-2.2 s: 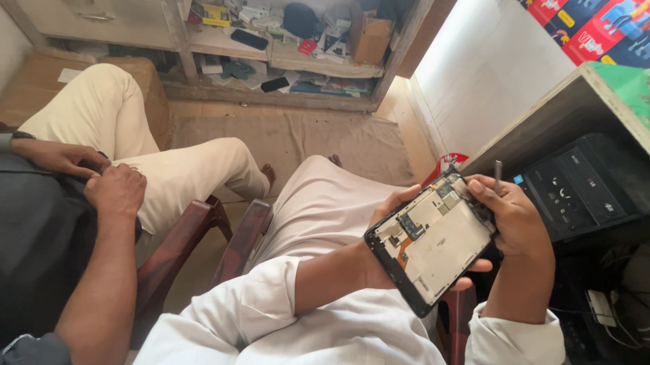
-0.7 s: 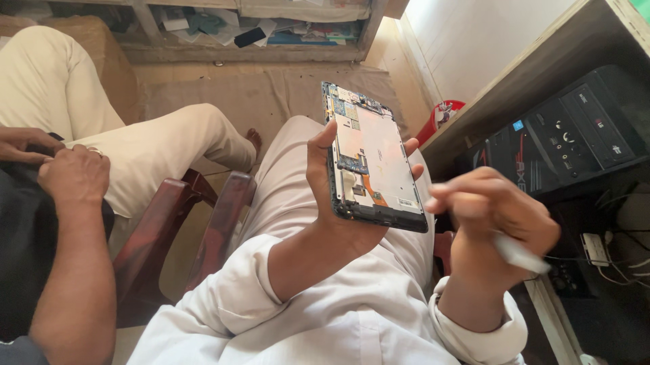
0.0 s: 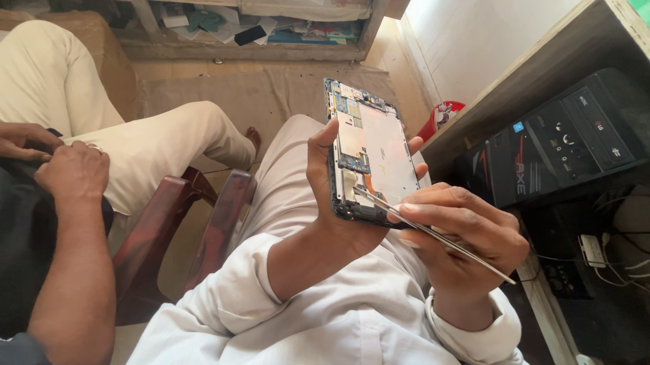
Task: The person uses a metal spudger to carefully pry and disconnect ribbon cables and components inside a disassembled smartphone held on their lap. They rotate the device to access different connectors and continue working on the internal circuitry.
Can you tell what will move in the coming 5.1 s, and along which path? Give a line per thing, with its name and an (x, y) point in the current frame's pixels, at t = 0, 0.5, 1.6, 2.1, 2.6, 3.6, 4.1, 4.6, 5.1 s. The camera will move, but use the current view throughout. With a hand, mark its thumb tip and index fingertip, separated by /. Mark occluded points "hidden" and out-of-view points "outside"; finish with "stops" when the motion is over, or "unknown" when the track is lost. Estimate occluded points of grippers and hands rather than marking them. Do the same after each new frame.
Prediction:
opened tablet with exposed circuitry: (372, 155) (374, 150) (372, 149) (375, 151) (378, 152) (381, 159) (384, 159) stops
left hand: (326, 121)/(389, 119) (332, 117)/(394, 119) (332, 121)/(396, 123) (336, 119)/(402, 125) (339, 119)/(401, 125) (342, 128)/(410, 129) (345, 127)/(416, 132) (348, 129)/(419, 140) (352, 127)/(421, 139)
right hand: (400, 235)/(414, 204) (394, 231)/(409, 206) (392, 221)/(405, 209) (392, 238)/(400, 216) (391, 240)/(400, 217) (401, 211)/(405, 198) (394, 228)/(408, 203) (393, 235)/(405, 209) (400, 226)/(405, 207)

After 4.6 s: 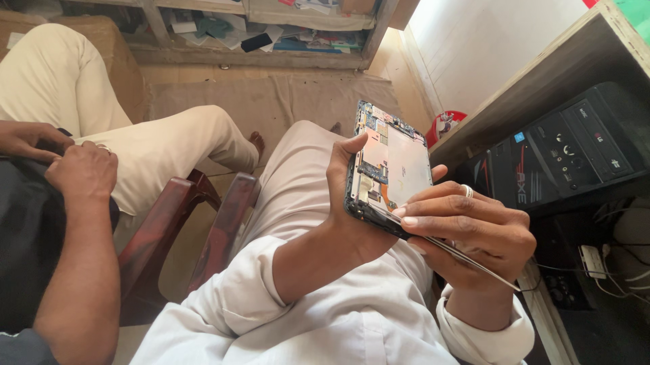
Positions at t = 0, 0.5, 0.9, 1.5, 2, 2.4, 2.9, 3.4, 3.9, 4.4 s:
opened tablet with exposed circuitry: (390, 168) (392, 168) (392, 167) (392, 168) (387, 166) (397, 174) (399, 175) (403, 178) stops
metal tweezers: (443, 246) (445, 243) (445, 240) (439, 244) (438, 240) (484, 227) (438, 239) (439, 238) (437, 238) (434, 229)
left hand: (354, 135)/(423, 147) (358, 133)/(425, 147) (358, 133)/(425, 145) (358, 135)/(427, 146) (350, 136)/(420, 141) (365, 137)/(425, 145) (378, 147)/(420, 167) (385, 150)/(418, 173) (388, 154)/(421, 174) (387, 154)/(416, 177)
right hand: (397, 240)/(411, 215) (404, 232)/(411, 214) (408, 227)/(411, 211) (404, 222)/(402, 210) (401, 227)/(407, 207) (443, 218)/(435, 204) (390, 225)/(401, 212) (387, 229)/(404, 215) (385, 233)/(404, 218) (394, 224)/(402, 214)

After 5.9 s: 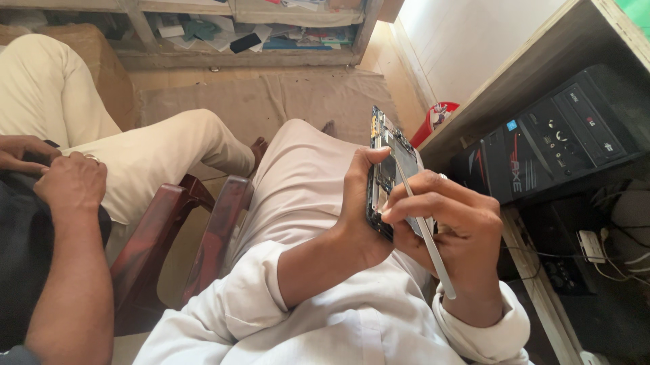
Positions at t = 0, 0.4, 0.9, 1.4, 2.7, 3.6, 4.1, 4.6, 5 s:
opened tablet with exposed circuitry: (395, 177) (392, 177) (391, 179) (400, 184) (402, 182) (404, 171) (407, 172) (414, 159) (410, 163)
metal tweezers: (422, 225) (422, 224) (422, 222) (490, 245) (496, 262) (442, 265) (459, 259) (461, 266) (449, 269)
left hand: (378, 150)/(409, 170) (376, 148)/(415, 169) (374, 151)/(414, 171) (375, 146)/(421, 156) (365, 143)/(439, 146) (362, 140)/(450, 150) (363, 140)/(454, 148) (360, 162)/(415, 159) (361, 153)/(419, 153)
right hand: (384, 217)/(391, 209) (389, 216)/(390, 207) (387, 214)/(388, 205) (439, 203)/(428, 187) (434, 252)/(441, 221) (389, 258)/(396, 233) (413, 238)/(423, 220) (409, 251)/(423, 229) (397, 252)/(410, 234)

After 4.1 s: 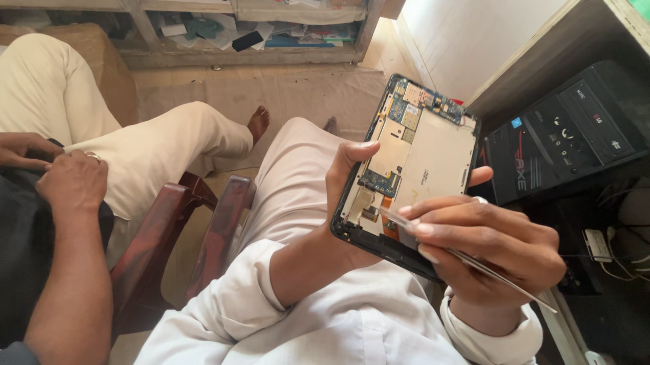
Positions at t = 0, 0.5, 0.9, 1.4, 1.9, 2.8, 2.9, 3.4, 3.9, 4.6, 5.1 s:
opened tablet with exposed circuitry: (410, 169) (418, 157) (414, 160) (410, 158) (407, 164) (409, 169) (409, 169) (409, 169) (413, 162) (424, 152) (400, 147)
metal tweezers: (464, 259) (466, 265) (454, 268) (451, 262) (450, 255) (456, 251) (456, 251) (457, 251) (464, 254) (478, 268) (509, 236)
left hand: (366, 137)/(459, 145) (363, 160)/(419, 156) (364, 151)/(423, 150) (361, 145)/(424, 147) (359, 143)/(419, 147) (360, 138)/(460, 145) (359, 138)/(460, 146) (359, 140)/(457, 149) (362, 151)/(412, 158) (369, 172)/(400, 185) (377, 195)/(428, 139)
right hand: (417, 237)/(427, 218) (413, 250)/(427, 227) (400, 251)/(414, 232) (398, 248)/(415, 230) (397, 241)/(411, 225) (403, 243)/(413, 221) (401, 242)/(412, 220) (404, 238)/(414, 219) (408, 239)/(419, 222) (431, 266)/(444, 232) (502, 250)/(481, 220)

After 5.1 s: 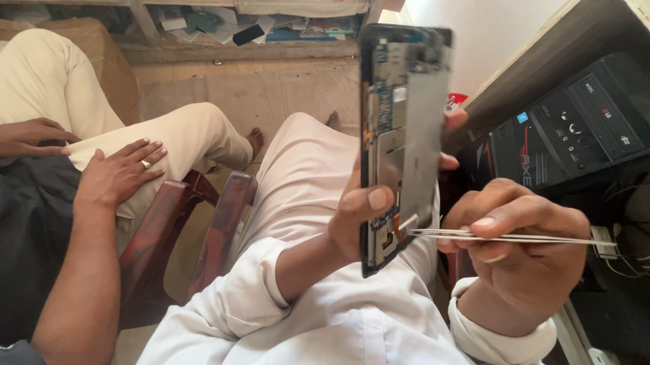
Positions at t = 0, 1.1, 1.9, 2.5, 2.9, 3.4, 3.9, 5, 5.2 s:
opened tablet with exposed circuitry: (402, 147) (404, 125) (384, 142) (392, 143) (394, 143) (391, 143) (386, 142) (414, 142) (414, 146)
metal tweezers: (511, 237) (474, 197) (550, 159) (548, 157) (549, 157) (548, 143) (536, 148) (535, 220) (516, 234)
left hand: (378, 195)/(430, 138) (396, 245)/(380, 95) (343, 225)/(401, 152) (367, 203)/(432, 111) (371, 202)/(422, 107) (370, 197)/(419, 108) (365, 197)/(417, 124) (359, 195)/(448, 123) (378, 225)/(430, 107)
right hand: (504, 251)/(482, 221) (469, 200)/(457, 191) (606, 160)/(560, 168) (600, 147)/(564, 157) (590, 146)/(560, 158) (524, 134)/(540, 124) (497, 138)/(537, 117) (498, 212)/(598, 144) (467, 229)/(552, 169)

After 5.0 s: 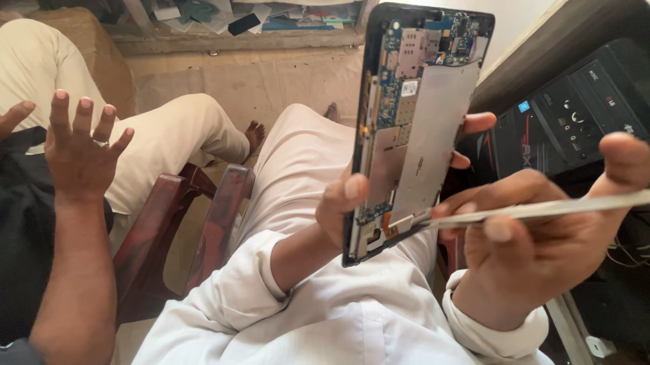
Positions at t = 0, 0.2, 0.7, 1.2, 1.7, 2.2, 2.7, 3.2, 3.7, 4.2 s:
opened tablet with exposed circuitry: (414, 132) (414, 135) (472, 149) (477, 157) (485, 159) (486, 158) (479, 160) (456, 154) (443, 141) (416, 142)
metal tweezers: (538, 210) (519, 225) (523, 228) (522, 227) (521, 220) (522, 223) (520, 221) (532, 280) (528, 268) (522, 310)
left hand: (358, 186)/(449, 111) (377, 217)/(431, 95) (398, 264)/(470, 106) (401, 264)/(474, 105) (403, 261)/(475, 108) (406, 258)/(477, 106) (407, 260)/(473, 105) (401, 251)/(452, 95) (398, 250)/(443, 86) (391, 238)/(409, 77)
right hand: (500, 202)/(604, 132) (469, 220)/(556, 158) (438, 235)/(497, 185) (446, 233)/(524, 183) (438, 237)/(453, 211) (434, 240)/(447, 222) (442, 238)/(521, 180) (430, 266)/(434, 239) (431, 249)/(436, 223) (447, 310)/(455, 277)

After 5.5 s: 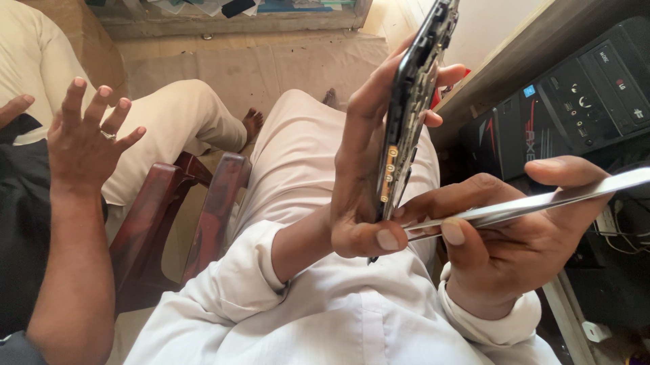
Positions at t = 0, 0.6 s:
opened tablet with exposed circuitry: (410, 122) (439, 120)
left hand: (395, 227)/(394, 52) (410, 233)/(430, 56)

